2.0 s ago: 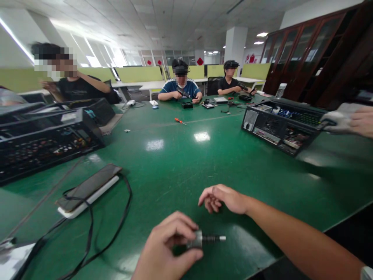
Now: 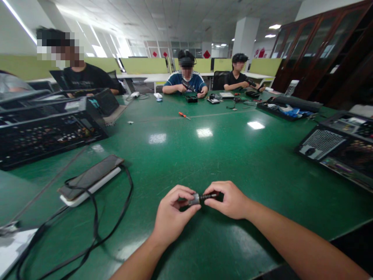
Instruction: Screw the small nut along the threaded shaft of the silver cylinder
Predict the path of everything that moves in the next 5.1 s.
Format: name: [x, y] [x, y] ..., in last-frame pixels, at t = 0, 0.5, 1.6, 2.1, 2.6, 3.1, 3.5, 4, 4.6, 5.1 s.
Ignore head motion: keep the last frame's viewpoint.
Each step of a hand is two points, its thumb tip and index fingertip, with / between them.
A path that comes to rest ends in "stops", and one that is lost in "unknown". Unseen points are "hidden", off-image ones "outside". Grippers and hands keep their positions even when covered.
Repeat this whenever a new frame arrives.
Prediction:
small dark nut: [206, 197] [207, 196] [207, 195] [208, 194] [209, 193] [210, 192] [212, 192] [213, 191] stops
left hand: [200, 205]/[194, 203] [199, 205]/[193, 202] [197, 204]/[192, 200] [197, 203]/[191, 199] [196, 202]/[190, 198] [195, 202]/[190, 198] stops
right hand: [205, 203]/[205, 200] [205, 202]/[205, 199] [207, 200]/[206, 197] [207, 200]/[207, 197] [208, 199]/[207, 196] [209, 198]/[208, 196] [210, 197]/[209, 194] [211, 196]/[210, 194] stops

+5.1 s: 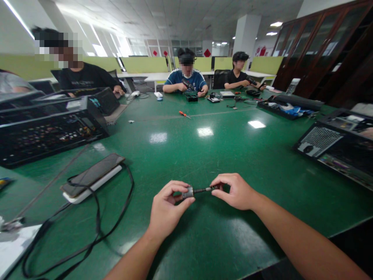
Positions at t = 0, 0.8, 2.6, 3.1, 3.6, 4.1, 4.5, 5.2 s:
silver cylinder with threaded shaft: [189, 193] [189, 193] hidden hidden [182, 236] [194, 199] stops
small dark nut: [214, 187] [215, 187] hidden hidden [197, 236] [205, 198] stops

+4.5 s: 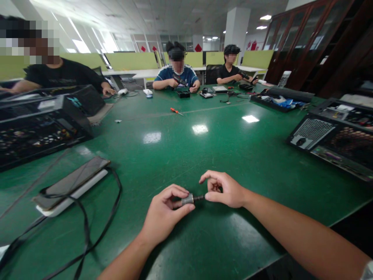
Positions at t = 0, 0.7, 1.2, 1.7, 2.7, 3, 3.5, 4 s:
small dark nut: [199, 198] [201, 197] [201, 196] [201, 196] [203, 195] [205, 194] [206, 192] [208, 191]
right hand: [205, 199]/[202, 188] [199, 203]/[197, 201] [199, 203]/[198, 201] [201, 202]/[200, 200] [203, 201]/[202, 199] [204, 199]/[203, 198] stops

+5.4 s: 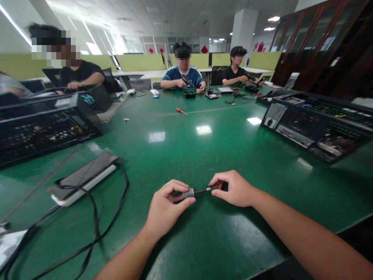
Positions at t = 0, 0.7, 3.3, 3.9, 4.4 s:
small dark nut: [214, 187] [216, 185] hidden [205, 190] [206, 189]
right hand: [213, 193]/[210, 190] [216, 190]/[213, 187] [203, 177]/[198, 195] [206, 202]/[200, 191] [205, 196]/[204, 192]

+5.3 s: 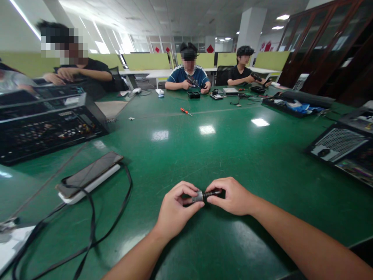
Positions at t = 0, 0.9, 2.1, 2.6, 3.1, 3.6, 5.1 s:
small dark nut: [210, 194] [210, 192] [211, 190] [212, 188] [213, 188] [215, 187] [218, 184]
left hand: [204, 203]/[196, 200] [202, 202]/[195, 199] [200, 200]/[192, 196] [199, 200]/[191, 195] stops
right hand: [208, 200]/[206, 198] [209, 198]/[207, 195] [210, 195]/[209, 193] [211, 194]/[210, 191] [212, 193]/[210, 191] [213, 192]/[210, 190] [218, 189]/[213, 185]

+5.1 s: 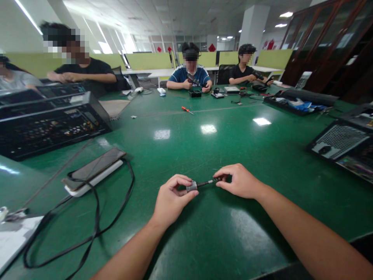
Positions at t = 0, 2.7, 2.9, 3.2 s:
silver cylinder with threaded shaft: [192, 187] hidden [175, 252] [199, 193]
small dark nut: [218, 180] hidden [193, 250] [210, 190]
right hand: [217, 184]/[213, 180] [135, 251]/[147, 250] [186, 191]/[181, 211] [216, 173]/[207, 174]

